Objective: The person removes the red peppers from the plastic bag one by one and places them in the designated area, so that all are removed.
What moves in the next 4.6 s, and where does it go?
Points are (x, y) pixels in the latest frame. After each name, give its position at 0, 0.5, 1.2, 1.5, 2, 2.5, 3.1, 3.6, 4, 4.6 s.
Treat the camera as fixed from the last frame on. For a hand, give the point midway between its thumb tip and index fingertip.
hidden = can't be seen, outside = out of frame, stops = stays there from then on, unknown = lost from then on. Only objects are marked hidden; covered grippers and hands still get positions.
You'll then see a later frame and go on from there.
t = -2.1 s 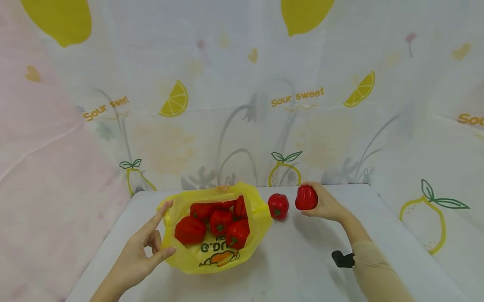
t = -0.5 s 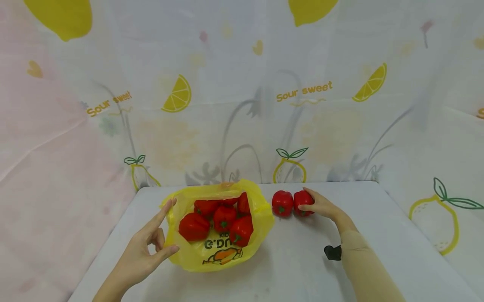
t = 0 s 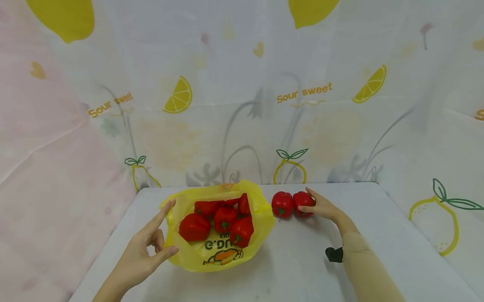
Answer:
left hand: (170, 228) (171, 227) (172, 227) (173, 226) (172, 227) (173, 228) (175, 229) (175, 231) stops
right hand: (299, 199) (303, 195) (281, 177) (272, 177) (249, 191) (211, 203) (195, 210) (197, 220) (209, 209) (215, 221)

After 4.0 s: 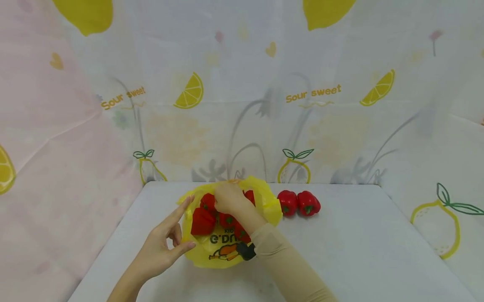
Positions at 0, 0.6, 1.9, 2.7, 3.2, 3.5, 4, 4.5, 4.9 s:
red bell pepper: (226, 220) (226, 220) (221, 217) (217, 190) (225, 181) (225, 177) (237, 171) (252, 166) (265, 164)
right hand: (217, 204) (222, 216) (215, 214) (211, 192) (215, 184) (216, 182) (225, 176) (239, 171) (249, 170)

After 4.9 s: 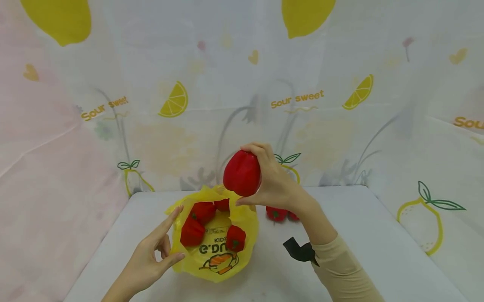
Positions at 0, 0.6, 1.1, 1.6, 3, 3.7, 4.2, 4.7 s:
red bell pepper: (242, 173) (260, 172) (271, 171) (282, 176) (300, 183) (306, 184) (316, 185) (324, 190)
right hand: (234, 177) (253, 175) (264, 174) (276, 179) (295, 186) (300, 186) (310, 187) (318, 192)

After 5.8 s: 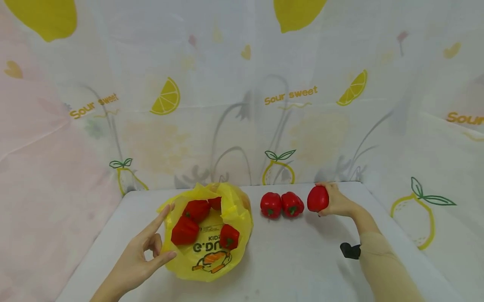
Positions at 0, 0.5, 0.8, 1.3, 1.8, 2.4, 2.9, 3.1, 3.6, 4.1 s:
red bell pepper: (318, 199) (316, 201) (315, 200) (313, 200) (313, 201) (313, 202) stops
right hand: (314, 200) (313, 201) (312, 200) (311, 200) (311, 200) (314, 201) (312, 200) (314, 198) (307, 188) (284, 184)

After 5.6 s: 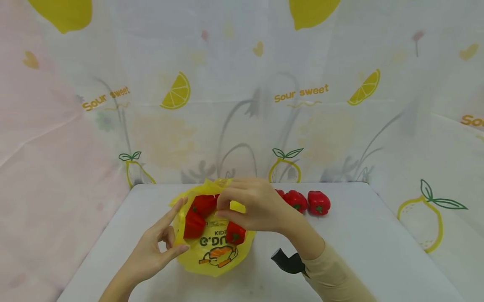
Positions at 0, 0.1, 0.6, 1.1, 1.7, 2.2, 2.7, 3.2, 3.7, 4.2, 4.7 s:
right hand: (215, 214) (212, 213) (194, 199) (197, 212) (201, 211) (201, 198) (194, 202) (192, 204) (195, 207) (193, 211) (190, 202)

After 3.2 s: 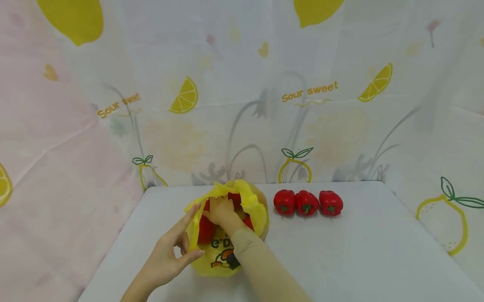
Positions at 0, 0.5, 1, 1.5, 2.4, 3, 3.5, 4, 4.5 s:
red bell pepper: (207, 206) (207, 210) (208, 210) (203, 202) (203, 193) (194, 183) hidden hidden hidden
right hand: (202, 206) (205, 208) (204, 213) (200, 203) (195, 200) (200, 185) (195, 184) (195, 184) (203, 183)

